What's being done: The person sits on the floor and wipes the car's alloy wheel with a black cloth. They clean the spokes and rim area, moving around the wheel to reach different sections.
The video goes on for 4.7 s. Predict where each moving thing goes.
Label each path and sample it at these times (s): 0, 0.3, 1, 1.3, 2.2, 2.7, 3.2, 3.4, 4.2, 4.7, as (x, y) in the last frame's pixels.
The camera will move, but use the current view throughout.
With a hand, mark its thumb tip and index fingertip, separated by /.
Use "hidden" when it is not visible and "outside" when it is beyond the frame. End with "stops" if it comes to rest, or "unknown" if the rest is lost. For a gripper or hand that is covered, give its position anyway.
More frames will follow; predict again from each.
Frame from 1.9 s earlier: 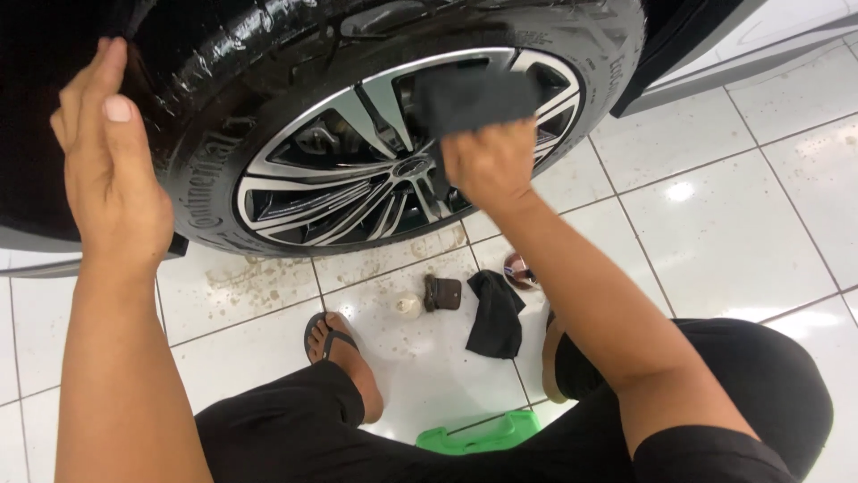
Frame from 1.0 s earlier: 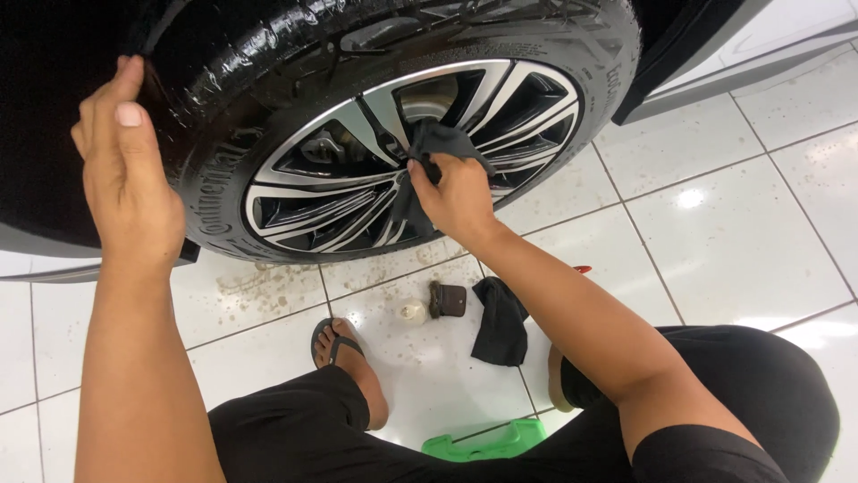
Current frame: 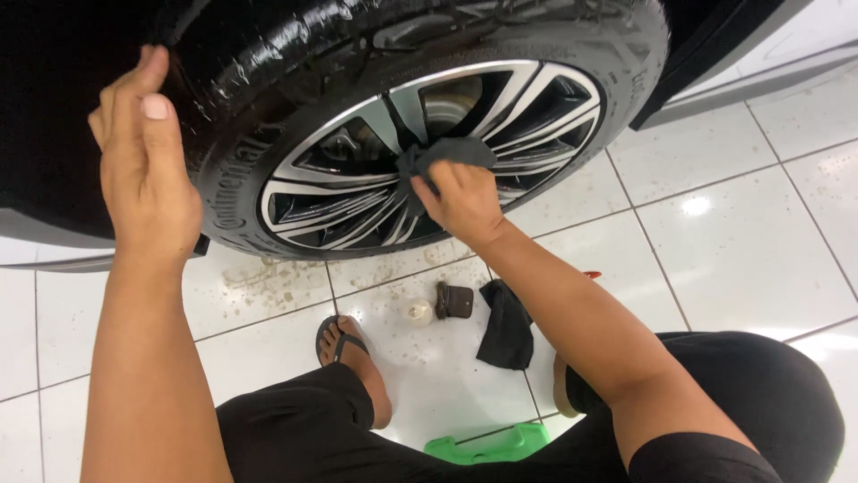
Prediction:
dark gray wiping cloth: (442, 161) (441, 175) (393, 177) (350, 175) (446, 141) (525, 109) (512, 138) (482, 163) (506, 138) (499, 131)
left hand: (153, 105)/(165, 54) (160, 109)/(167, 55) (156, 100)/(166, 50) (153, 100)/(159, 51) (155, 105)/(160, 55) (161, 106)/(161, 53) (159, 108)/(160, 54) (157, 107)/(161, 55) (165, 111)/(158, 53) (169, 112)/(160, 52)
right hand: (415, 176)/(440, 186) (417, 195)/(416, 187) (367, 188)/(376, 176) (323, 192)/(341, 184) (436, 145)/(450, 135) (499, 123)/(521, 120) (490, 146)/(501, 143) (454, 178)/(456, 170) (479, 150)/(483, 154) (455, 144)/(452, 137)

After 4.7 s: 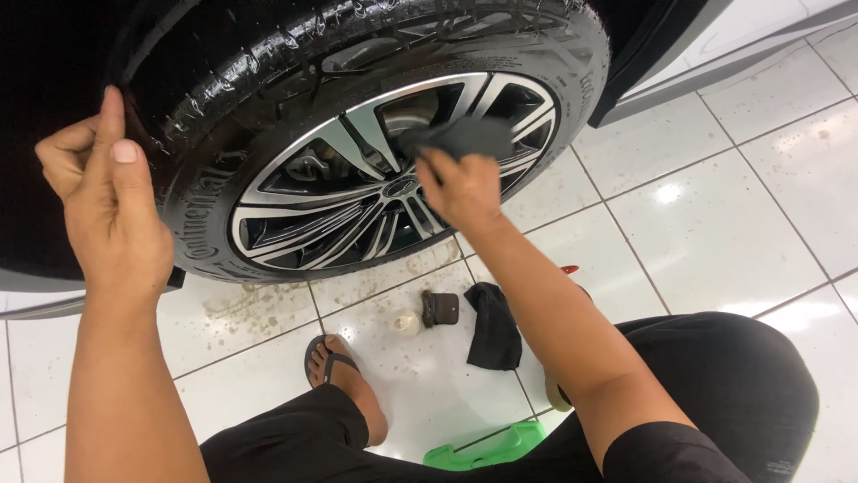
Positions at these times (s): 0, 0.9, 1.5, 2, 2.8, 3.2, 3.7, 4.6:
dark gray wiping cloth: (463, 140) (488, 134) (477, 134) (493, 107) (433, 189) (470, 147) (471, 144) (487, 128)
right hand: (421, 156)/(418, 149) (469, 136)/(474, 139) (456, 146)/(465, 142) (466, 120)/(473, 120) (418, 190)/(421, 186) (443, 154)/(453, 160) (442, 155)/(453, 165) (466, 134)/(473, 141)

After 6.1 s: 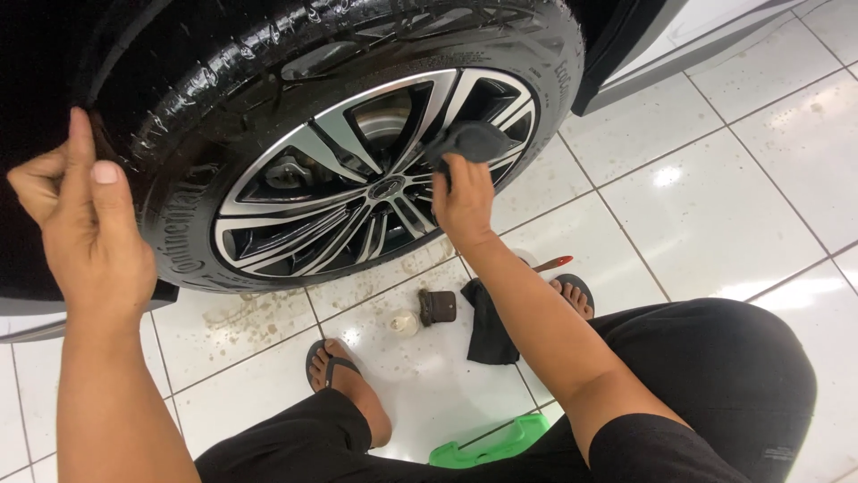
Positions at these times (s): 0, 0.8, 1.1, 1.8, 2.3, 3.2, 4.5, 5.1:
dark gray wiping cloth: (466, 145) (419, 188) (498, 117) (442, 169) (439, 166) (454, 167) (489, 158) (472, 172)
left hand: (106, 174)/(76, 116) (116, 172)/(78, 115) (116, 174)/(81, 117) (100, 171)/(79, 119) (114, 167)/(79, 119) (73, 168)/(80, 122) (83, 169)/(78, 121) (89, 173)/(77, 122)
right hand: (446, 170)/(442, 163) (419, 189)/(423, 173) (501, 117)/(500, 99) (437, 170)/(432, 152) (439, 172)/(436, 155) (465, 163)/(474, 171) (491, 162)/(493, 155) (470, 168)/(474, 154)

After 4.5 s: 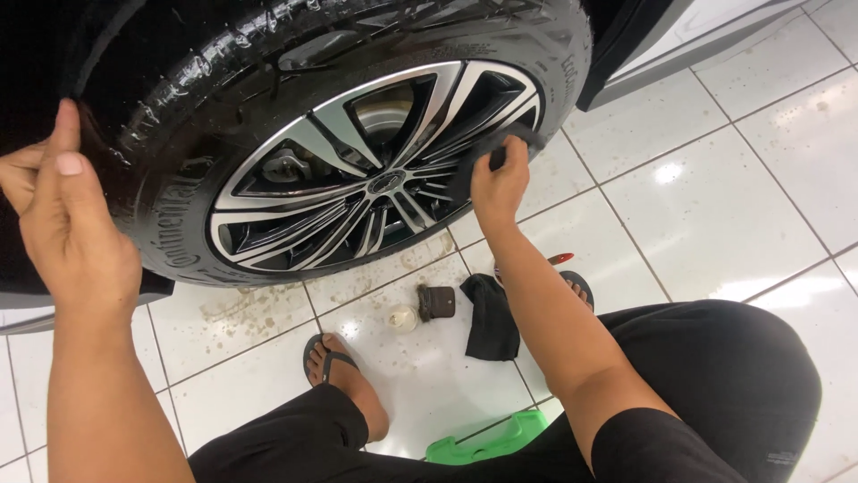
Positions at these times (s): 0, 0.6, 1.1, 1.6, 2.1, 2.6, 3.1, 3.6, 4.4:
dark gray wiping cloth: (491, 153) (473, 166) (487, 160) (447, 187) (411, 190) (508, 150) (507, 134) (509, 128) (504, 128)
left hand: (71, 160)/(67, 109) (79, 164)/(66, 111) (78, 164)/(67, 110) (83, 165)/(61, 111) (86, 164)/(69, 108) (86, 164)/(68, 109) (90, 163)/(71, 111) stops
right hand: (493, 157)/(495, 150) (472, 163)/(475, 148) (497, 152)/(501, 152) (466, 181)/(468, 172) (427, 187)/(423, 178) (503, 146)/(509, 137) (508, 128)/(516, 120) (505, 120)/(531, 107) (505, 118)/(526, 106)

